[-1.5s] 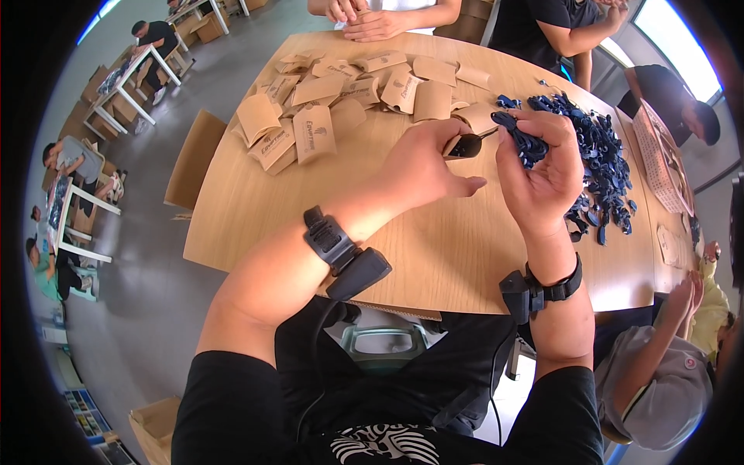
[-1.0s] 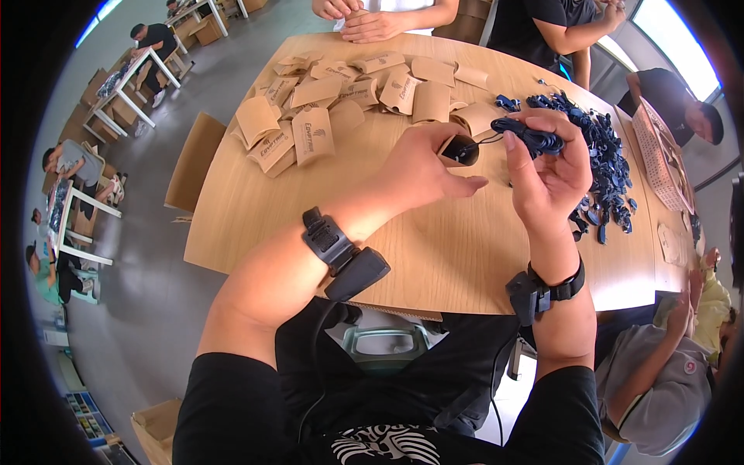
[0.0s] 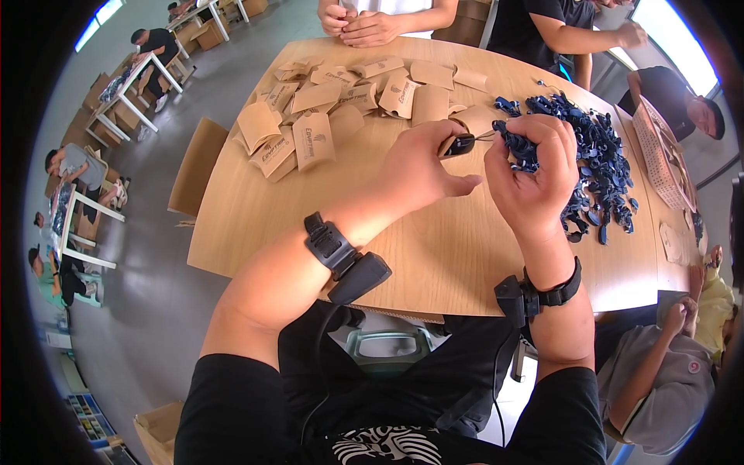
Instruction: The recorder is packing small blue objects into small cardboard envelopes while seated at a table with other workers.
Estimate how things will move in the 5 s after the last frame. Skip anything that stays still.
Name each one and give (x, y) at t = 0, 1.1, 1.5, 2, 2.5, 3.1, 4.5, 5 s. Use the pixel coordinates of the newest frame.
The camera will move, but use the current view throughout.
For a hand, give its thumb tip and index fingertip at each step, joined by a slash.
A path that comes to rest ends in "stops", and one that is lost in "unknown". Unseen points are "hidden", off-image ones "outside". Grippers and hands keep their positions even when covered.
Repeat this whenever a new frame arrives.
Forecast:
coiled blue earphones: (518, 146) (470, 158) (470, 154) (466, 148) (456, 143) hidden hidden hidden
left hand: (475, 181)/(460, 146) (467, 184)/(467, 153) (470, 192)/(473, 160) (479, 199)/(477, 166) (471, 183)/(474, 159) (469, 179)/(477, 164) (466, 174)/(478, 164) (471, 178)/(478, 166)
right hand: (506, 142)/(515, 129) (484, 171)/(470, 155) (474, 171)/(467, 146) (473, 161)/(470, 136) (464, 168)/(455, 149) (463, 160)/(462, 148) (460, 157)/(462, 142) (462, 164)/(466, 152)

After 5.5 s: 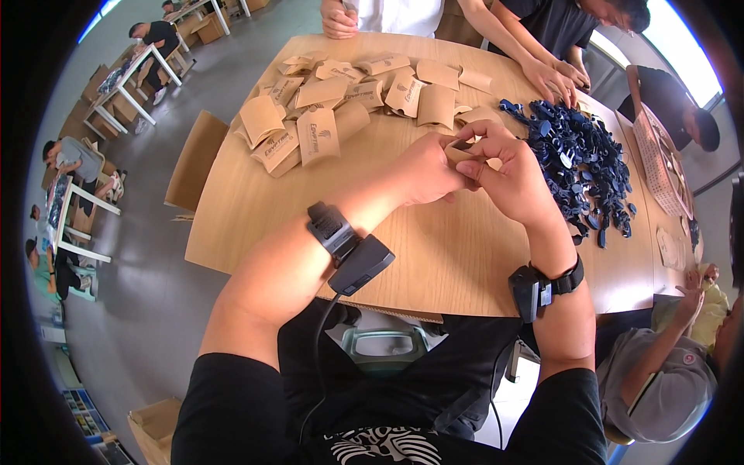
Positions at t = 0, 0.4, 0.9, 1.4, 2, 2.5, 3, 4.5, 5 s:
small brown cardboard envelope: (458, 155) (456, 155) (455, 154) (451, 168) (451, 166) (445, 168) (458, 144) (451, 151) (450, 151)
left hand: (472, 180)/(479, 169) (471, 178)/(481, 165) (472, 176)/(481, 167) (461, 145)/(475, 153) (450, 147)/(473, 145) (451, 136)/(473, 143) (465, 153)/(475, 124) (465, 174)/(472, 142) (456, 169)/(454, 148)
right hand: (460, 170)/(460, 161) (465, 164)/(469, 158) (466, 165)/(474, 156) (464, 166)/(473, 158) (461, 166)/(479, 157) (461, 165)/(472, 154) (459, 168)/(466, 122) (455, 183)/(448, 134) (475, 163)/(477, 131)

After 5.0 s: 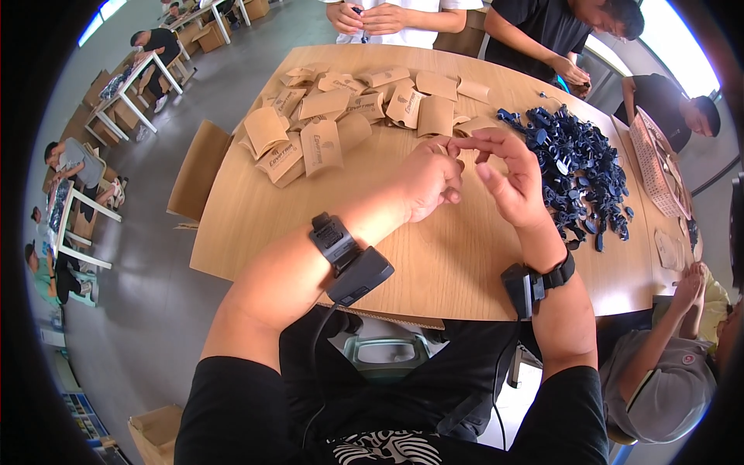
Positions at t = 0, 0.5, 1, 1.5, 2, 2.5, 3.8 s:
small brown cardboard envelope: (449, 160) (438, 168) (442, 174) (483, 268) (415, 354) hidden hidden
left hand: (455, 178)/(453, 158) (457, 177)/(450, 161) (470, 170)/(458, 167) (497, 323)/(490, 294) (418, 376)/(429, 357) (405, 315)/(401, 303) (443, 131)/(435, 99)
right hand: (473, 172)/(474, 141) (497, 133)/(487, 135) (497, 129)/(486, 135) (494, 125)/(484, 138) (492, 123)/(481, 137) (493, 123)/(480, 137) (504, 141)/(491, 126)

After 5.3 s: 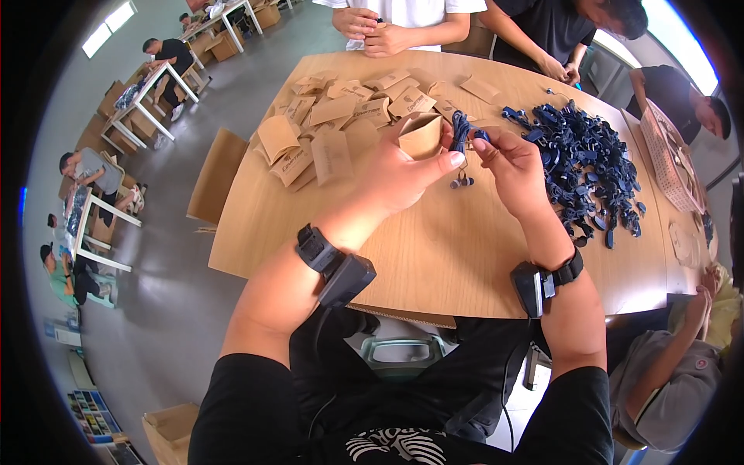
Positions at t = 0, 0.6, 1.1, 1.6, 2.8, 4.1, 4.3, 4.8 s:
small brown cardboard envelope: (421, 139) (435, 149) (454, 168) (458, 176) (469, 189) (459, 173) (458, 176) (453, 171)
coiled blue earphones: (463, 134) (467, 149) (538, 119) (543, 129) (533, 131) (481, 164) (479, 167) (464, 159)
left hand: (456, 155)/(449, 135) (460, 167)/(451, 138) (451, 180)/(462, 161) (463, 189)/(457, 172) (472, 205)/(469, 183) (481, 198)/(471, 185) (479, 199)/(471, 184) (477, 196)/(478, 177)
right hand: (474, 147)/(469, 140) (460, 163)/(460, 144) (524, 128)/(541, 95) (530, 136)/(552, 109) (530, 139)/(551, 127) (481, 172)/(487, 156) (478, 177)/(478, 160) (471, 171)/(468, 153)

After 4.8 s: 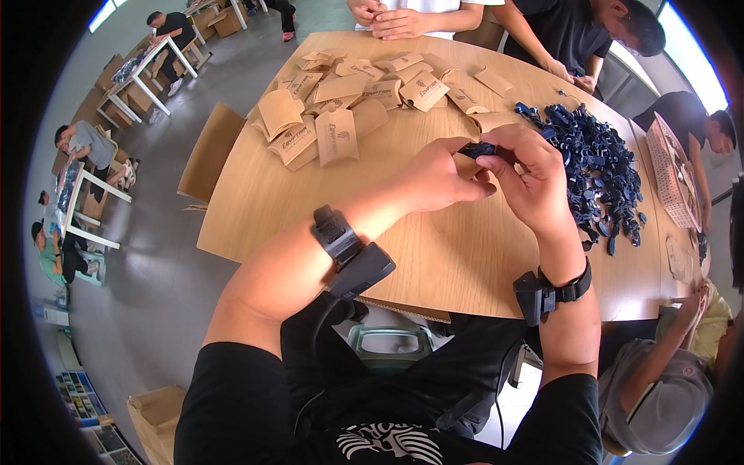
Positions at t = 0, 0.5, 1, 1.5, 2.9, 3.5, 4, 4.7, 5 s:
left hand: (488, 190)/(489, 171) (484, 182)/(491, 170) (479, 187)/(483, 179) (479, 184)/(487, 175) (478, 185)/(486, 178) (474, 187)/(487, 178) (477, 187)/(487, 174) (467, 149)/(483, 163) (466, 148)/(488, 157)
right hand: (485, 164)/(484, 145) (478, 166)/(477, 150) (471, 176)/(473, 165) (470, 176)/(472, 165) (468, 174)/(475, 169) (468, 178)/(470, 161) (465, 174)/(474, 165) (472, 171)/(471, 157) (472, 169)/(489, 161)

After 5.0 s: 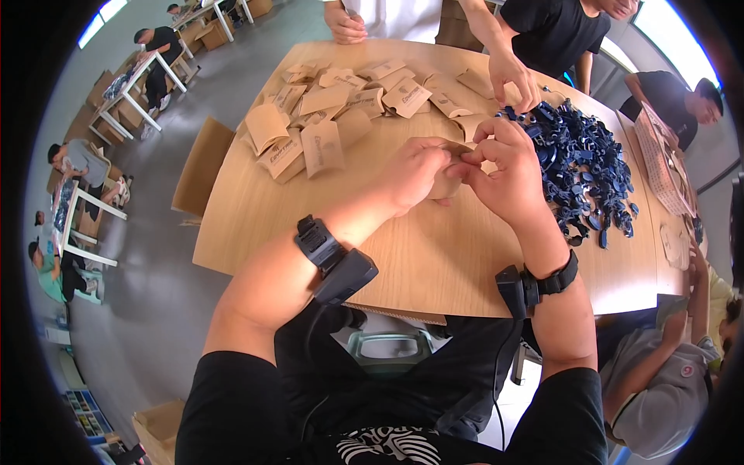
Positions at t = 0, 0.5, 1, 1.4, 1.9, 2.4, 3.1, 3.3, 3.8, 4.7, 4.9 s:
small brown cardboard envelope: (449, 174) (444, 179) (442, 177) (454, 156) (445, 168) (417, 349) hidden hidden hidden hidden hidden
small brown cardboard envelope: (472, 124) (472, 124) (472, 124) (472, 124) (472, 124) (472, 124) (467, 132) (463, 147) (463, 154) (432, 155) (435, 163)
left hand: (449, 152)/(472, 160) (442, 157)/(467, 154) (444, 156)/(470, 154) (467, 167)/(467, 131) (467, 165)/(465, 159) (400, 379)/(421, 358) (426, 382)/(436, 354) (465, 322)/(475, 310) (438, 163)/(435, 148) (444, 175)/(447, 167) (447, 183)/(443, 172)
right hand: (456, 172)/(472, 163) (450, 174)/(464, 154) (455, 171)/(461, 154) (451, 184)/(451, 141) (509, 133)/(501, 116) (503, 123)/(506, 132) (457, 168)/(467, 134) (454, 178)/(461, 144) (469, 181)/(477, 140) (443, 187)/(454, 149) (447, 182)/(450, 159)

